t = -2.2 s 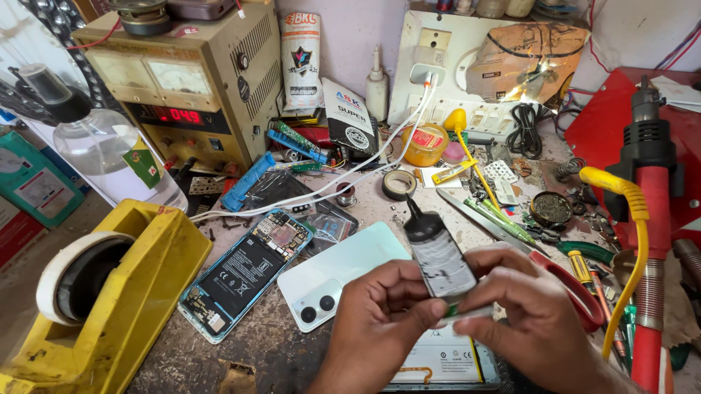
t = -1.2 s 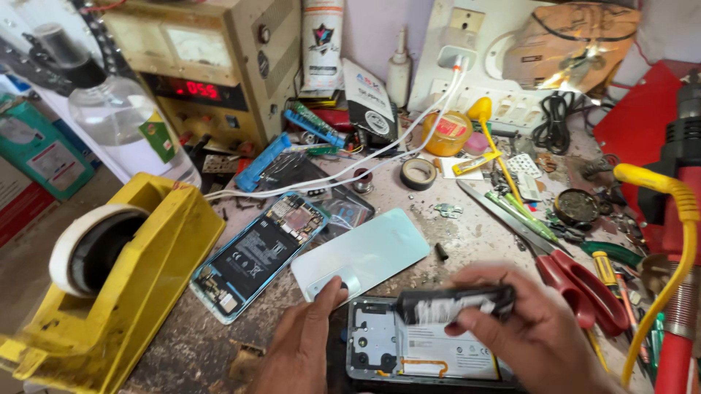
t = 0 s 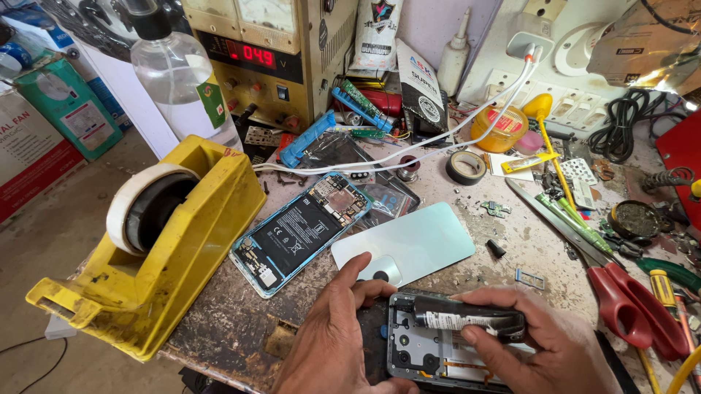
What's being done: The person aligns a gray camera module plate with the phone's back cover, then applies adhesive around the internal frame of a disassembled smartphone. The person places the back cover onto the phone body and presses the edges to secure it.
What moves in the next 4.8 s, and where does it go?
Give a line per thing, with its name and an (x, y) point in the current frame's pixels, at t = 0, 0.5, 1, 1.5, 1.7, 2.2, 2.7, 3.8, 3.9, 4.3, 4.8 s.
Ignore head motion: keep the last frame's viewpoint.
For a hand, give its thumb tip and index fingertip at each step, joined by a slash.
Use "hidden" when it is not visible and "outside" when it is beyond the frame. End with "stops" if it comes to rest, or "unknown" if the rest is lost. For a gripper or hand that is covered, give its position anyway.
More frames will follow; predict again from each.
black adhesive tube: (466, 317) (463, 328) (463, 332) (462, 332) (462, 328) (462, 320) (458, 315) (457, 348) (456, 350) (455, 360) (455, 364)
left hand: (417, 388)/(354, 260) (416, 388)/(355, 261) (415, 386)/(356, 263) (414, 386)/(356, 262) (413, 386)/(355, 263) (411, 386)/(353, 262) (411, 388)/(353, 262) (408, 388)/(351, 263) (409, 387)/(352, 263) (403, 369)/(355, 267) (390, 379)/(355, 262)
right hand: (470, 337)/(470, 302) (470, 345)/(468, 309) (470, 350)/(469, 314) (469, 350)/(468, 312) (468, 346)/(467, 308) (466, 338)/(467, 300) (465, 334)/(465, 295) (462, 367)/(462, 323) (464, 369)/(462, 324) (464, 376)/(462, 337) (463, 378)/(460, 339)

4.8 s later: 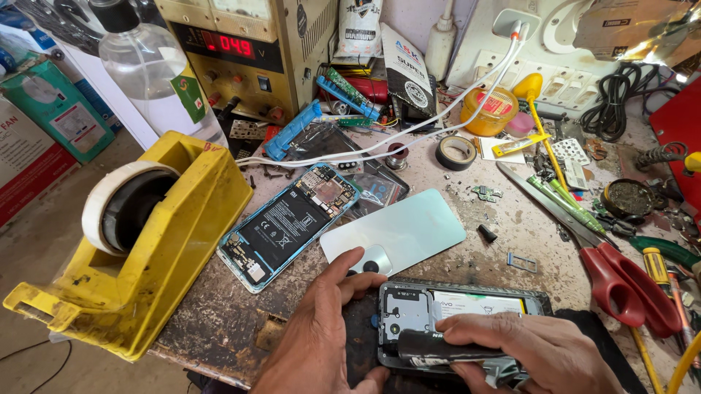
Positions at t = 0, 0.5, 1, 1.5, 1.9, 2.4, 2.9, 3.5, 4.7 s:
black adhesive tube: (451, 350) (452, 335) (451, 352) (454, 360) (458, 362) (467, 358) (478, 355) (497, 352) (541, 359)
open phone body with white battery: (463, 329) (463, 330) (463, 330) (462, 329) (462, 327) (462, 327) (461, 328) (456, 328) (449, 327)
left hand: (387, 368)/(349, 253) (385, 370)/(349, 254) (381, 368)/(348, 253) (379, 367)/(348, 252) (375, 369)/(347, 250) (376, 371)/(345, 251) (379, 373)/(343, 252) (378, 368)/(342, 249) (369, 364)/(334, 249)
right hand: (460, 364)/(456, 325) (460, 355)/(457, 313) (461, 365)/(456, 329) (468, 377)/(459, 341) (472, 378)/(464, 343) (481, 376)/(472, 340) (495, 377)/(481, 344) (515, 372)/(498, 339) (563, 380)/(544, 343)

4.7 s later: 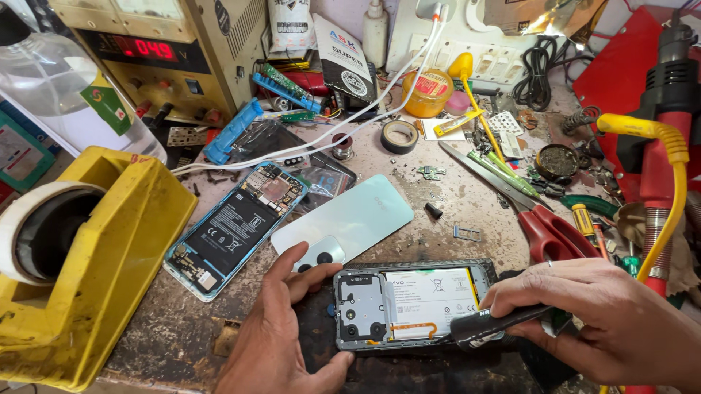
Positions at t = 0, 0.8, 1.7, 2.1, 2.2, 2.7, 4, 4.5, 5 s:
black adhesive tube: (499, 321) (525, 323) (555, 315) (554, 307) (553, 303) (550, 288) (538, 259) (544, 272) (549, 293)
right hand: (520, 336)/(501, 305) (548, 339)/(522, 308) (579, 333)/(549, 302) (584, 327)/(549, 294) (582, 323)/(549, 291) (569, 307)/(545, 274) (550, 276)/(537, 243) (554, 294)/(543, 259) (566, 312)/(547, 279)

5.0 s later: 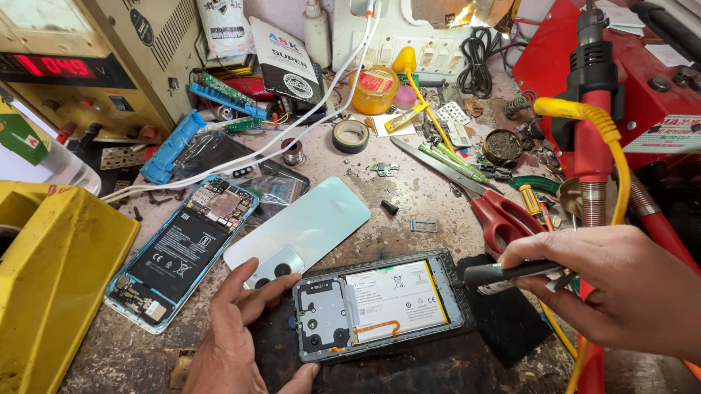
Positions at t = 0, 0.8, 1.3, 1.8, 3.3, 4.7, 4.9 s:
black adhesive tube: (513, 273) (507, 262) (397, 324) (395, 319) (394, 305) (386, 308) (392, 303)
open phone body with white battery: (379, 305) (389, 311) (401, 309) stops
left hand: (311, 354)/(250, 260) (332, 375)/(252, 266) outside/(273, 268) (367, 393)/(281, 264) outside/(277, 264) stops
right hand: (530, 289)/(509, 260) (503, 285)/(503, 252) (403, 340)/(400, 305) (402, 335)/(399, 301) (396, 322)/(391, 289) (390, 324)/(388, 290) (395, 320)/(393, 288)

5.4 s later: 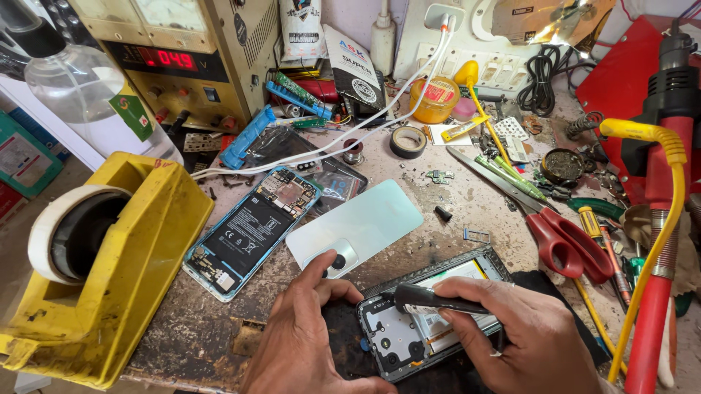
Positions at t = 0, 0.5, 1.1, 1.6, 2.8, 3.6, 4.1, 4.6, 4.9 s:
black adhesive tube: (445, 302) (429, 309) (454, 299) (467, 295) (504, 285) (533, 276) (544, 277) (541, 278) (526, 286)
open phone body with white battery: (438, 313) (439, 313) (437, 313) (437, 313) (430, 314) (424, 315) (425, 316) (427, 316) (430, 315)
left hand: (388, 389)/(319, 255) (388, 392)/(318, 256) (385, 387)/(318, 256) (386, 385)/(318, 256) (377, 382)/(307, 258) (305, 305)/(307, 258) (288, 298)/(309, 260) (299, 296)/(310, 261) (358, 350)/(306, 260)
right hand: (450, 316)/(451, 289) (435, 324)/(434, 294) (457, 310)/(460, 283) (474, 306)/(475, 280) (507, 297)/(511, 269) (531, 286)/(542, 256) (540, 288)/(552, 259) (537, 290)/(548, 257) (527, 295)/(537, 265)

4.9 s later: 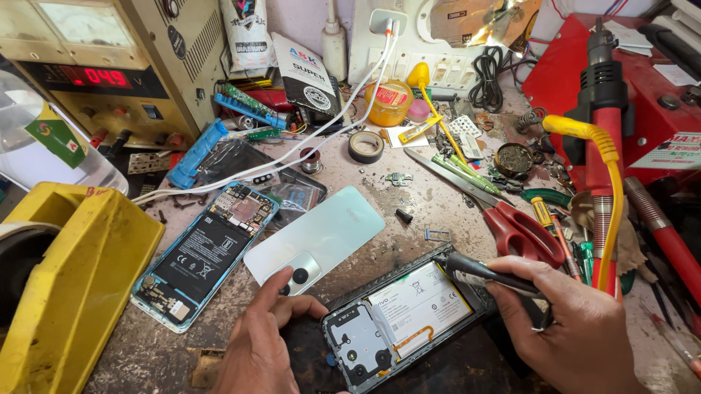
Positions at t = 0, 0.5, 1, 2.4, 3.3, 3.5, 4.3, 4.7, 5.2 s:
black adhesive tube: (493, 279) (476, 285) (501, 273) (408, 326) (453, 293) (463, 285) (470, 281) (464, 285) (436, 310)
left hand: (335, 362)/(276, 274) (311, 342)/(283, 271) (274, 318)/(282, 277) (372, 391)/(295, 269) (367, 389)/(292, 271) (367, 391)/(291, 271) (364, 387)/(289, 272) (365, 389)/(289, 270) (370, 393)/(292, 270)
right hand: (495, 288)/(501, 258) (478, 297)/(482, 267) (499, 284)/(508, 252) (412, 339)/(414, 308) (460, 305)/(463, 278) (465, 296)/(470, 268) (471, 295)/(479, 266) (467, 297)/(474, 269) (441, 320)/(444, 290)

